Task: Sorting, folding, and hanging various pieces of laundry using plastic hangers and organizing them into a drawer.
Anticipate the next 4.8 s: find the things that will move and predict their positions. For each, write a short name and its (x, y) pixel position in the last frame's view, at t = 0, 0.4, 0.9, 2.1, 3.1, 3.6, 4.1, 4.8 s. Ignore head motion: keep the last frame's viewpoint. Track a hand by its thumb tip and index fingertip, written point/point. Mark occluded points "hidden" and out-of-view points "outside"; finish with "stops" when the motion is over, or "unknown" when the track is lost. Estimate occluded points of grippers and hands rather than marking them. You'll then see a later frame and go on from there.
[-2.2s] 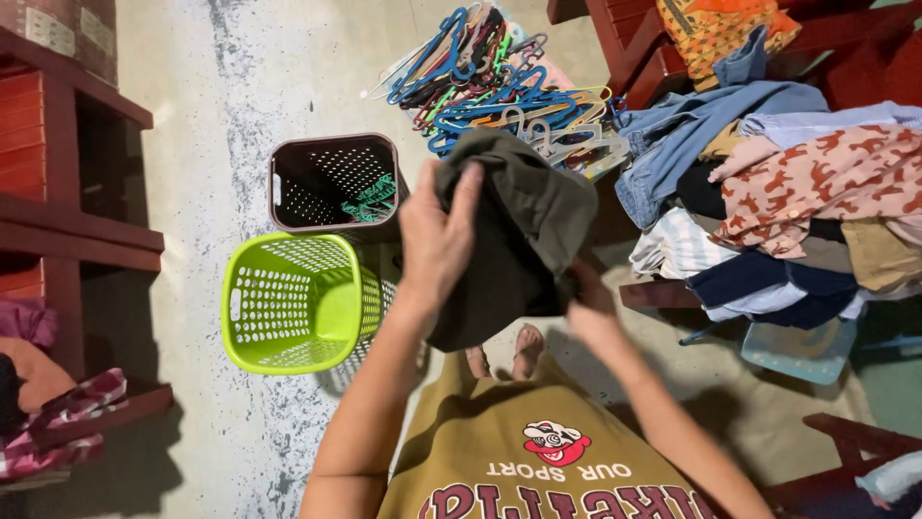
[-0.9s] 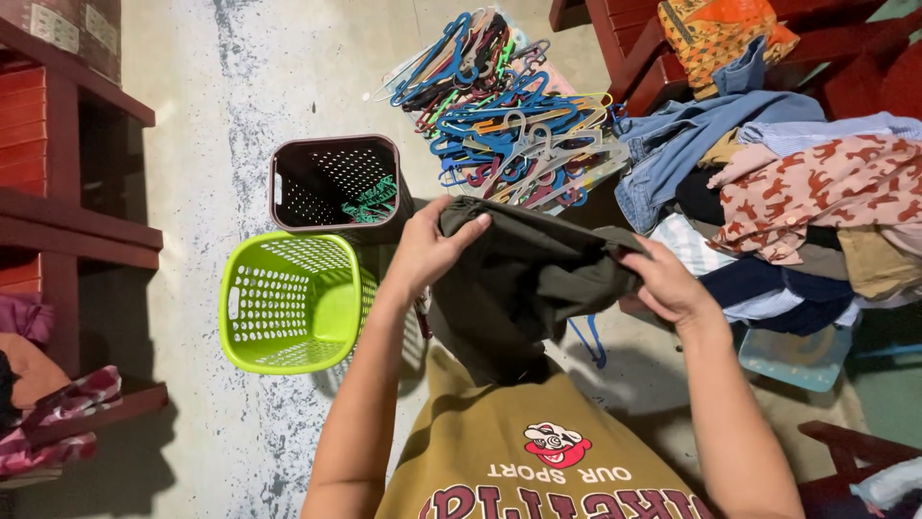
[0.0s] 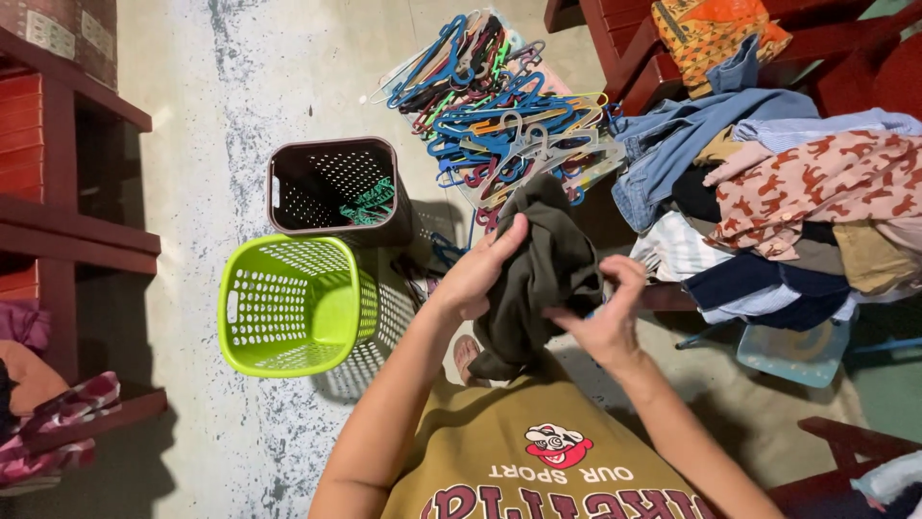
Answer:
dark olive green garment: (536, 277) (535, 263) (582, 270) (517, 240) (576, 286) (534, 280) (513, 269) (556, 274)
left hand: (518, 219)/(547, 232) (473, 210)/(451, 201) (565, 275)/(547, 249) (523, 314)/(547, 224) (556, 249)/(555, 234) (550, 214)/(550, 212) (482, 208)/(498, 214) (542, 290)/(554, 267)
right hand: (547, 299)/(608, 264) (639, 250)/(619, 247) (641, 229)/(619, 231) (588, 262)/(591, 237) (630, 252)/(619, 249) (562, 300)/(566, 280) (559, 296)/(572, 288) (567, 279)/(570, 208)

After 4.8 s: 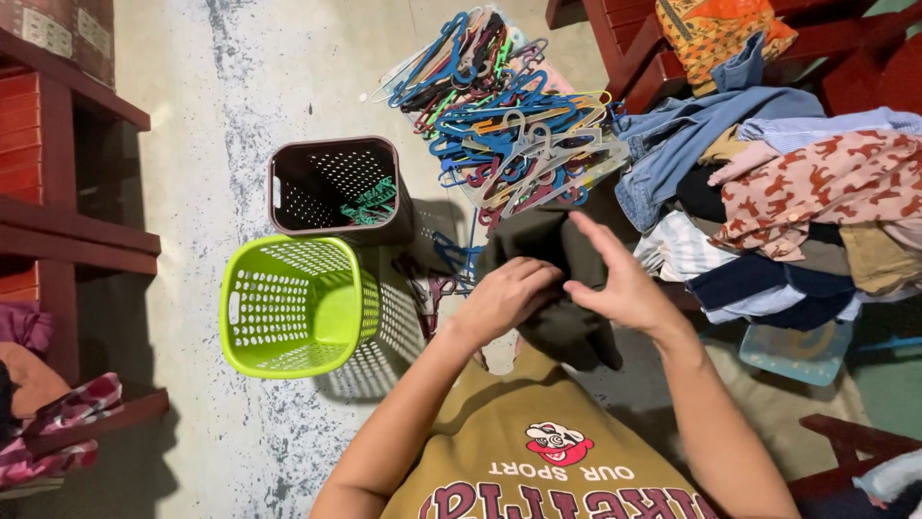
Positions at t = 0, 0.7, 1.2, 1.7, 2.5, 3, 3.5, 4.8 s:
dark olive green garment: (559, 281) (543, 293) (549, 299) (547, 306) (530, 304) (528, 299) (527, 299) (549, 294)
left hand: (545, 297)/(557, 274) (520, 300)/(523, 298) (542, 264)/(547, 256) (546, 280)/(549, 292) (525, 282)/(509, 237) (505, 243)/(516, 230) (530, 277)/(534, 257) (542, 254)/(546, 241)
right hand: (571, 287)/(574, 215) (557, 304)/(568, 232) (587, 302)/(590, 241) (591, 283)/(582, 259) (568, 287)/(558, 287) (598, 282)/(562, 262) (543, 275)/(554, 251) (558, 262)/(575, 223)

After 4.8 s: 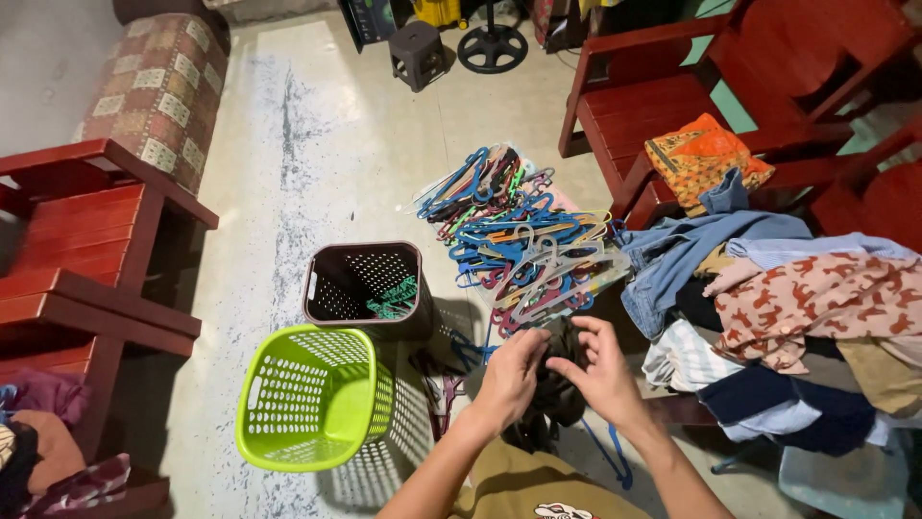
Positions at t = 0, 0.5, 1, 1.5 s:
left hand: (542, 347)/(546, 335) (545, 368)/(520, 333) (514, 343)/(528, 334) (540, 381)/(539, 358)
right hand: (559, 356)/(575, 322) (589, 350)/(587, 343) (574, 378)/(569, 368) (577, 387)/(562, 338)

